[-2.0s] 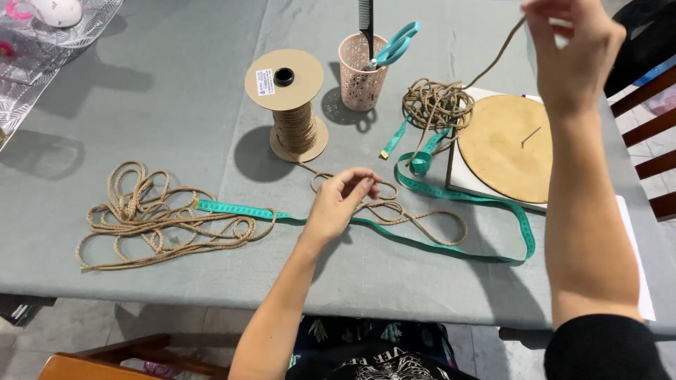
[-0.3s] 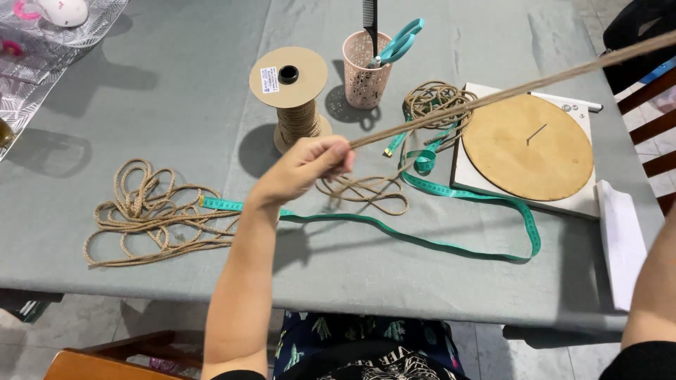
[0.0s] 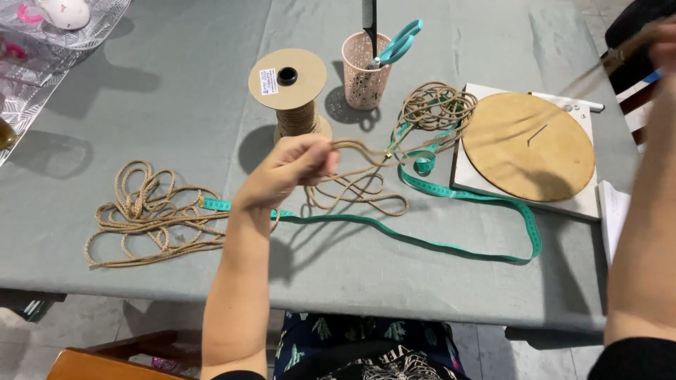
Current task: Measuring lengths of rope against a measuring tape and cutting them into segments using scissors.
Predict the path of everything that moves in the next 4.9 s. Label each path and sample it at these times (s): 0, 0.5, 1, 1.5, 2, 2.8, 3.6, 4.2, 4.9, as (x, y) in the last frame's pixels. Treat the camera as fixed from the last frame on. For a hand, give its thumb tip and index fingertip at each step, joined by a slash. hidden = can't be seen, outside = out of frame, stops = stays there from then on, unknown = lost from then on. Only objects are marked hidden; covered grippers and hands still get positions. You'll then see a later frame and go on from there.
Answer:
cardboard spool of rope: (294, 102) (294, 102) (294, 102) (294, 102) (294, 102) (294, 102) (294, 102) (294, 102) (304, 112)
tangled tan rope strands: (433, 114) (431, 110) (431, 112) (419, 122) (432, 107) (424, 123) (430, 123) (438, 116) (448, 115)
left hand: (324, 147)/(327, 173) (393, 138)/(392, 163) (311, 143)/(309, 175) (383, 138)/(383, 168) (336, 110)/(342, 140) (336, 120)/(345, 157) (376, 151)/(382, 185) (363, 129)/(365, 160) (326, 166)/(320, 189)
right hand: (668, 42)/(661, 26) (399, 125)/(396, 164) outside/(631, 2) (420, 90)/(385, 103) outside (353, 222)/(336, 193) (451, 55)/(442, 51) (535, 5)/(528, 42) (661, 0)/(648, 14)

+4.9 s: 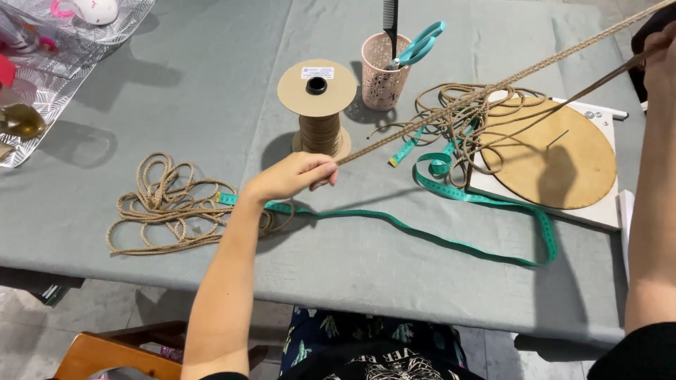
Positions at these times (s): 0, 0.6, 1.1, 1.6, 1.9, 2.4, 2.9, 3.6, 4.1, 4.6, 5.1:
teal-handled scissors: (416, 51) (416, 51) (416, 51) (416, 51) (416, 51) (416, 51) (417, 45) (447, 231) (419, 209) (443, 228) (441, 255)
cardboard spool of rope: (319, 111) (311, 128) stops
tangled tan rope strands: (463, 118) (456, 124) (463, 113) (462, 110) (462, 108) (445, 115) (444, 108) (459, 109) stops
left hand: (339, 164)/(332, 187) (404, 178)/(400, 198) (410, 167)/(414, 185) (395, 165)/(410, 158) (397, 167)/(417, 167) (390, 174)/(408, 177) (384, 184)/(403, 168) (395, 191)/(417, 168) (397, 199)/(419, 177) (383, 189)/(405, 158) (393, 196)/(416, 163)
right hand: outside/(675, 22) (455, 95)/(440, 92) (404, 152)/(419, 174) (415, 146)/(430, 163) (410, 146)/(427, 162) (415, 14)/(405, 10) (450, 40)/(419, 11) (444, 248)/(428, 231) (416, 227)/(402, 217) (439, 255)/(436, 229) (442, 205)/(433, 184)

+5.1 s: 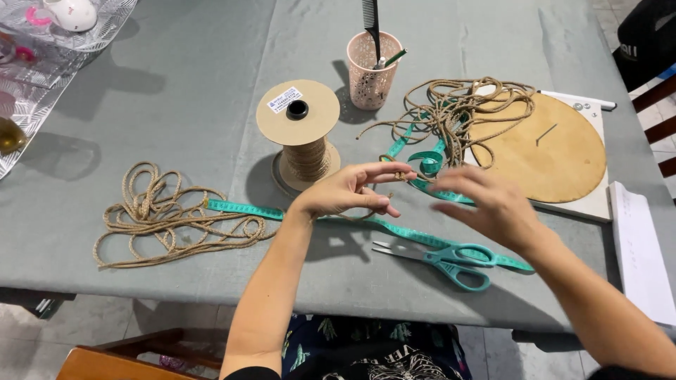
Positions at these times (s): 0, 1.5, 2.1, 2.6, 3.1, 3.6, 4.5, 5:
cardboard spool of rope: (302, 136) (302, 136) (302, 136) (302, 136) (320, 132) (328, 123) stops
tangled tan rope strands: (454, 116) (450, 115) (451, 116) (450, 116) (452, 117) (453, 119) (440, 120) (450, 117)
left hand: (389, 203)/(411, 168) (395, 176)/(379, 111) (406, 171)/(413, 147) (372, 155)/(379, 169) (350, 161)/(350, 178) (359, 171)/(355, 186) (375, 200)/(373, 217) (373, 183)/(372, 202)
right hand: (439, 210)/(429, 189) (399, 181)/(393, 150) (402, 161)/(401, 153) (514, 65)/(518, 62) unknown

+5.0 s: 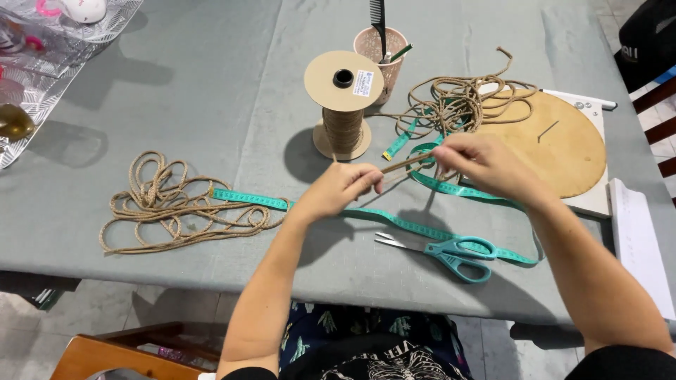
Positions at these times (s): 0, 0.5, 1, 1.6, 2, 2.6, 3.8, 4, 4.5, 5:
cardboard spool of rope: (342, 104) (332, 114) (318, 114) (318, 114) (318, 114) (318, 114) (318, 114) (318, 114) (316, 114) (320, 127)
tangled tan rope strands: (456, 109) (461, 113) (465, 114) (463, 111) (454, 119) (452, 125) (412, 137) (420, 121) (418, 138) (431, 138)
left hand: (379, 173)/(378, 191) (353, 160)/(349, 179) (342, 165)/(340, 187) (377, 158)/(375, 180) (355, 156)/(352, 177) (332, 142)/(331, 162) (373, 152)/(368, 171) (369, 147)/(364, 167) (343, 142)/(342, 160) (313, 158)/(324, 157)
right hand: (434, 152)/(442, 174) (574, 75)/(570, 101) (583, 50)/(574, 75) (395, 140)/(410, 163) (474, 90)/(485, 117) (483, 106)/(499, 134) (407, 118)/(393, 113) (378, 145)/(382, 166) (453, 105)/(459, 133) (562, 55)/(558, 80)

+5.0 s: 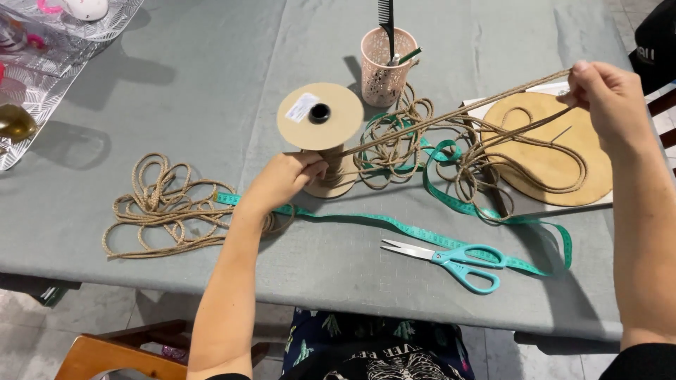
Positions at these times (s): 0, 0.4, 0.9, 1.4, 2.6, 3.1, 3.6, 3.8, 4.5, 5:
cardboard spool of rope: (323, 137) (311, 135) (307, 130) (307, 130) (316, 137) stops
tangled tan rope strands: (438, 150) (437, 148) (427, 154) (446, 156) (458, 161) (468, 152) (463, 159) stops
left hand: (316, 169)/(327, 167) (311, 170)/(314, 169) (351, 165)/(347, 181) (345, 161)/(342, 179) (334, 173)/(330, 191) (383, 174)/(387, 196) (390, 185)/(390, 178) (385, 188)/(387, 175) (389, 202)/(400, 198) (373, 206)/(391, 198)
right hand: (577, 65)/(573, 91) (622, 44)/(617, 58) (438, 123)/(442, 113) (353, 145)/(366, 174) (553, 72)/(555, 101) (405, 141)/(389, 146) (392, 174)/(398, 183) (389, 180)/(394, 190) (391, 184)/(395, 189) (499, 273)/(472, 250)

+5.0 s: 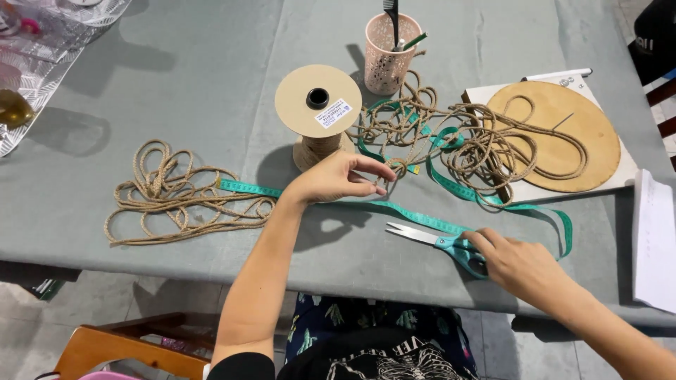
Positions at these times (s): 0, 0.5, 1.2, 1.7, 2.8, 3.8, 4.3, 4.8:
teal-handled scissors: (452, 245) (453, 247) (443, 229) (396, 201) (442, 233) stops
left hand: (375, 189)/(393, 181) (376, 188)/(392, 178) (371, 184)/(388, 164) (365, 181)/(383, 162) (369, 188)/(390, 167) (386, 161)/(365, 91) (370, 158)/(368, 103) (377, 178)/(383, 165)
right hand: (497, 258)/(471, 236) (497, 259)/(465, 233) (439, 247)/(430, 232) (387, 216)/(388, 211) (442, 215)/(435, 202) (391, 169)/(389, 143) (375, 163)/(375, 149) (376, 171)/(375, 160)

